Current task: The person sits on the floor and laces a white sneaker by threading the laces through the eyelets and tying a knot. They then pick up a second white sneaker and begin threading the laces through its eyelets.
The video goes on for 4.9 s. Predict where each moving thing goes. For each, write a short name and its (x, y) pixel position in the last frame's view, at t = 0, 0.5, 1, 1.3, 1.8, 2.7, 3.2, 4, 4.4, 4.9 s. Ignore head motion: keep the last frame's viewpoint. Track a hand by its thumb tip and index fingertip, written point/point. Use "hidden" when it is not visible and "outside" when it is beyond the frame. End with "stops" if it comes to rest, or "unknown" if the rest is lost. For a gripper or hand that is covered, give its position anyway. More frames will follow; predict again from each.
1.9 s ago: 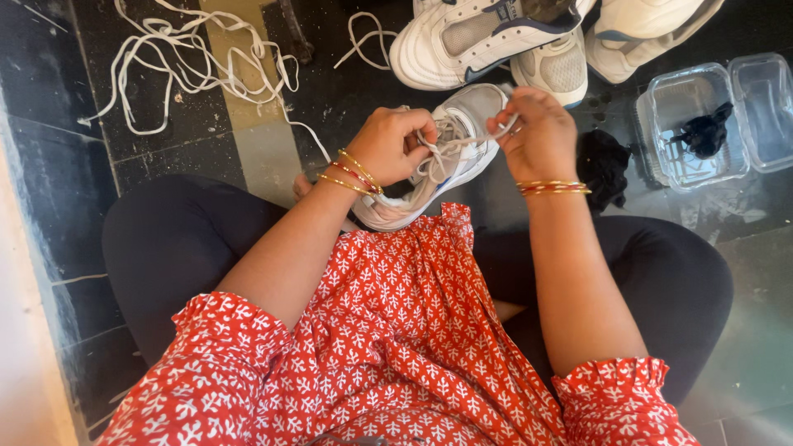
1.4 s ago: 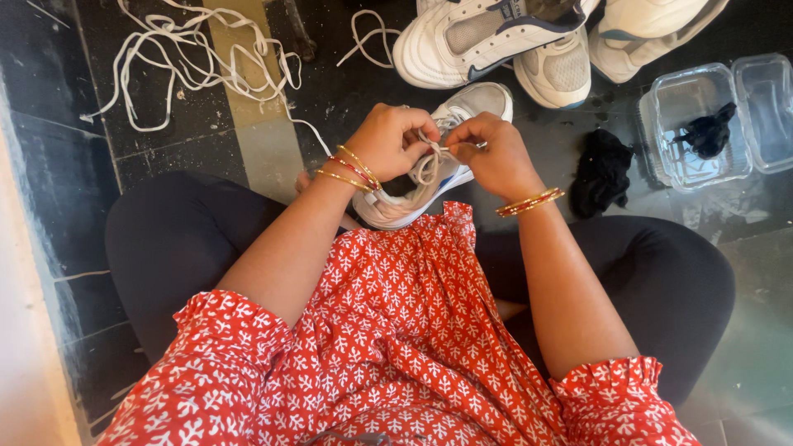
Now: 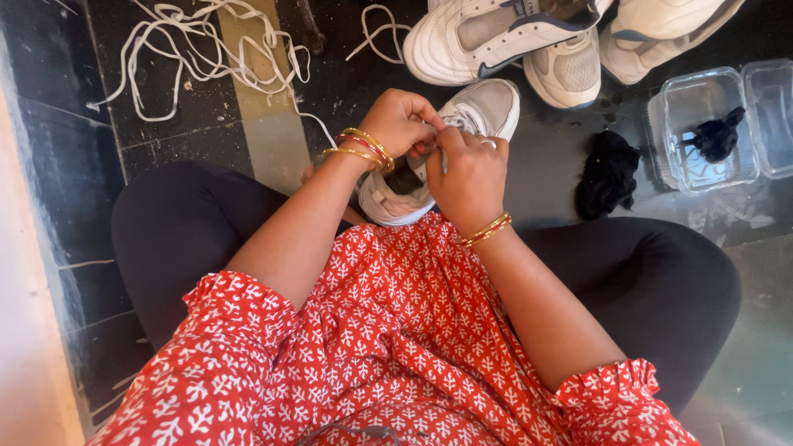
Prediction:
white and grey mesh sneaker: (446, 139) (436, 155) (441, 158) (444, 154) (443, 152) (447, 146) (450, 142) (448, 152) stops
white shoelace: (446, 126) (447, 139) (441, 150) (445, 147) (444, 144) (444, 134) stops
left hand: (436, 132)/(440, 130) (432, 140)/(437, 132) (430, 143)/(438, 136) (438, 136)/(437, 134) (438, 130)/(440, 127) (437, 121)/(438, 107) (431, 119)/(433, 114) (410, 149)/(424, 124) (412, 124)/(417, 122) (416, 137)/(421, 124)
right hand: (434, 146)/(441, 144) (480, 131)/(482, 118) (452, 140)/(456, 139) (471, 155)/(475, 152) (446, 169)/(452, 173) (433, 162)/(447, 169) (429, 178)/(439, 183) (475, 171)/(489, 172) (441, 165)/(459, 175) (423, 173)/(457, 179)

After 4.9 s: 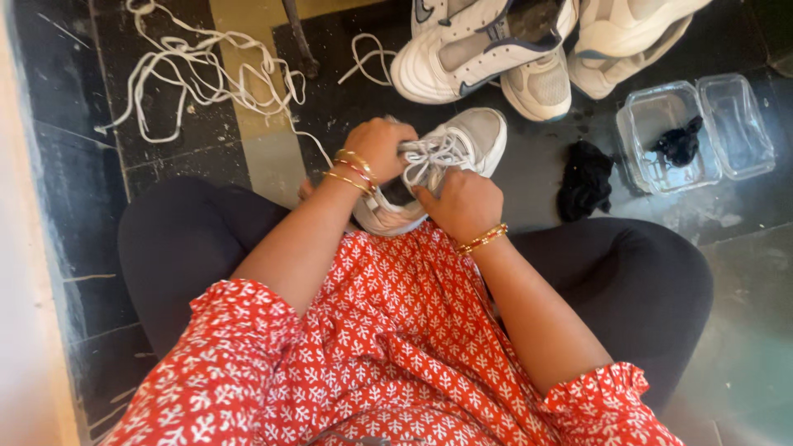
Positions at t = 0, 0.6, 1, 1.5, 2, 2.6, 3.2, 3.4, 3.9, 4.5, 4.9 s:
white and grey mesh sneaker: (436, 164) (438, 157) (443, 145) (434, 162) (435, 167) (287, 101) (162, 162) stops
white sneaker with navy trim: (481, 48) (481, 48) (481, 48) (481, 48) (481, 48) (481, 48) (481, 48) (479, 48) (406, 146) (402, 160) (400, 165)
white shoelace: (434, 154) (434, 154) (434, 154) (434, 154) (434, 154) (287, 85) (152, 147) stops
white shoelace: (368, 58) (368, 58) (368, 58) (368, 58) (368, 58) (368, 58) (368, 58) (368, 58) (368, 58) (368, 58) (385, 68)
left hand: (410, 156)/(414, 144) (413, 160)/(416, 148) (416, 161)/(411, 178) (430, 164)/(436, 165) (424, 144)/(424, 154) (276, 60)/(245, 28) (324, 112)/(292, 74) (382, 160)/(368, 127) (334, 124)/(319, 108) (287, 95)/(283, 91) (344, 119)/(351, 103)
right hand: (417, 189)/(450, 195) (419, 179)/(428, 189) (417, 166)/(428, 165) (463, 169)/(454, 133) (452, 187)/(450, 141) (499, 149)/(492, 127) (485, 99)/(506, 41) (509, 89)/(521, 44) (429, 172)/(448, 173) (445, 194)/(435, 158) (443, 199)/(433, 169)

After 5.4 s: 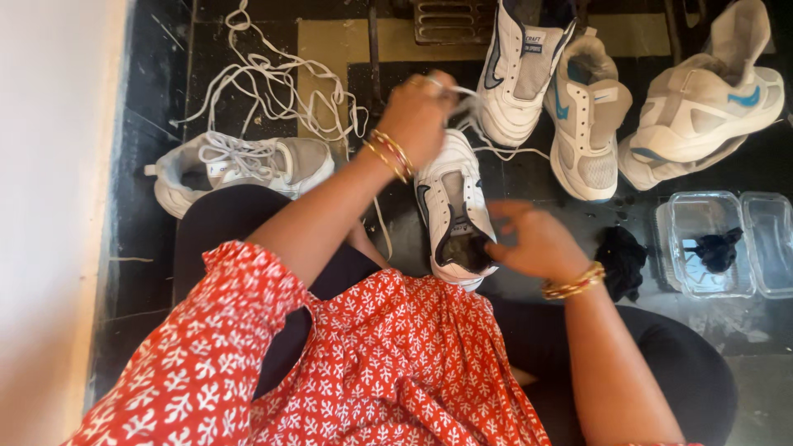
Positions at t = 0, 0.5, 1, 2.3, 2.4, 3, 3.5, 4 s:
white shoelace: (477, 128) (516, 159) (567, 157) (523, 166) (522, 167) (495, 205) (500, 205) (446, 173)
left hand: (433, 116)/(448, 105) (485, 200)/(498, 183) (460, 197)/(451, 194) (470, 216)/(474, 207) (473, 217)/(473, 209) (465, 192)/(453, 199) (475, 208)/(466, 195) (347, 132)/(344, 115)
right hand: (489, 242)/(487, 199) (530, 192)/(524, 182) (748, 179)/(750, 175) (495, 214)/(491, 209) (494, 213)/(492, 206) (495, 213)/(509, 216) (492, 216)/(506, 223) (501, 220)/(515, 226)

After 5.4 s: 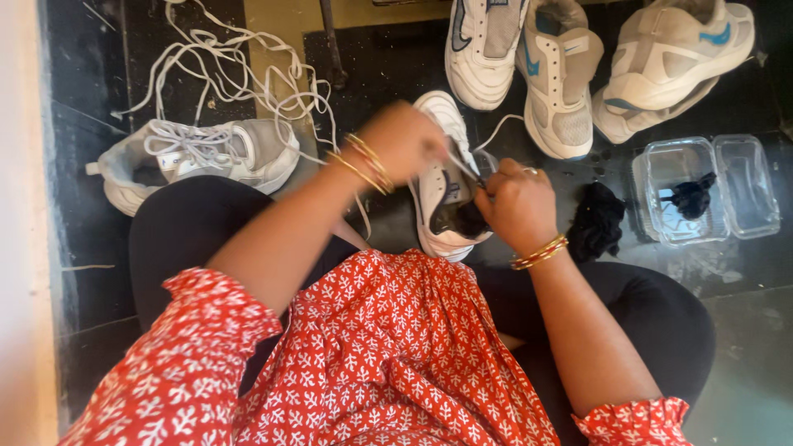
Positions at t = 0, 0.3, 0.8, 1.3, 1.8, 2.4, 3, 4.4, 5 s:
white shoelace: (466, 164) (455, 178) (475, 160) (455, 179) (463, 178) (475, 185) (431, 168) (467, 157) (497, 155)
left hand: (437, 157)/(438, 157) (396, 154)/(395, 118) (449, 158)/(442, 157) (428, 167)/(426, 163) (437, 190)/(432, 169) (428, 170)/(423, 170) (332, 138)/(330, 125) (439, 152)/(428, 149) (431, 119)/(427, 114)
right hand: (476, 191)/(491, 196) (478, 194)/(490, 192) (490, 172)/(502, 175) (461, 202)/(480, 212) (461, 218)/(483, 220) (513, 198)/(508, 203) (513, 189)/(510, 169) (487, 166)/(480, 163) (577, 135)/(614, 117)

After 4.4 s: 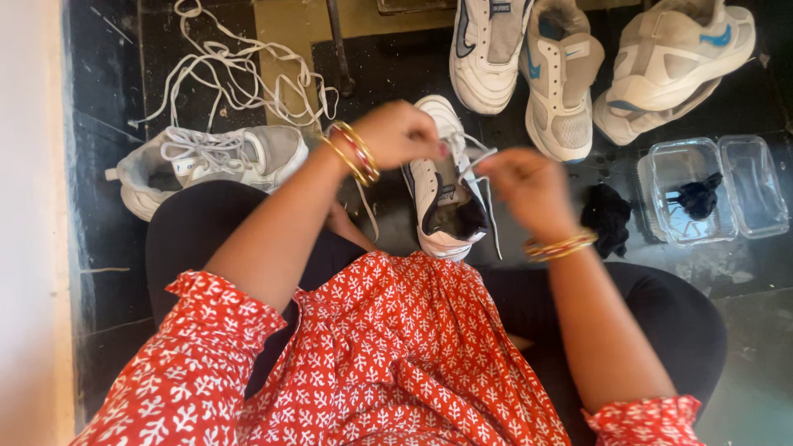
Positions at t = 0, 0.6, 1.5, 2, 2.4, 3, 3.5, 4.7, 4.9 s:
white shoelace: (468, 161) (497, 158) (479, 158) (447, 130) (510, 161) (522, 157) stops
left hand: (440, 157)/(430, 154) (431, 125)/(428, 120) (445, 145)/(447, 143) (435, 123)/(422, 129) (426, 166)/(410, 164) (424, 157)/(418, 161) (427, 175)/(421, 165) (413, 170)/(427, 154) (412, 169)/(429, 154)
right hand: (488, 169)/(481, 167) (577, 137)/(612, 118) (468, 164)/(474, 130) (449, 137)/(449, 129) (442, 153)/(442, 147) (440, 156)/(443, 155) stops

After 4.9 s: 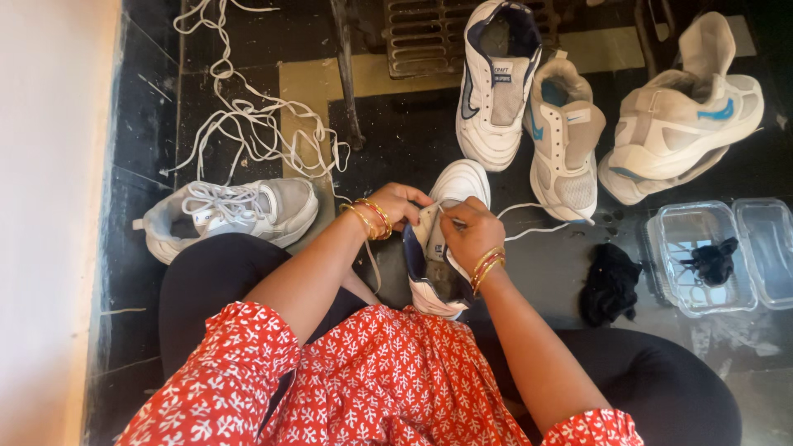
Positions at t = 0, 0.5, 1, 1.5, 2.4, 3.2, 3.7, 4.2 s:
white shoelace: (518, 221) (522, 222) (459, 214) (414, 170) (473, 234) (458, 211) (425, 187) (368, 148)
left hand: (417, 221)/(434, 205) (437, 224)/(438, 209) (438, 206)/(436, 200) (363, 121)/(363, 126) (454, 197)/(464, 167) (387, 161)/(387, 134) (367, 145)/(365, 150) (421, 217)/(421, 188)
right hand: (444, 215)/(446, 212) (450, 218)/(448, 216) (452, 216)/(462, 199) (448, 221)/(450, 204) (472, 202)/(462, 204) (440, 264)/(456, 263) (463, 268)/(487, 262) (462, 262)/(489, 246)

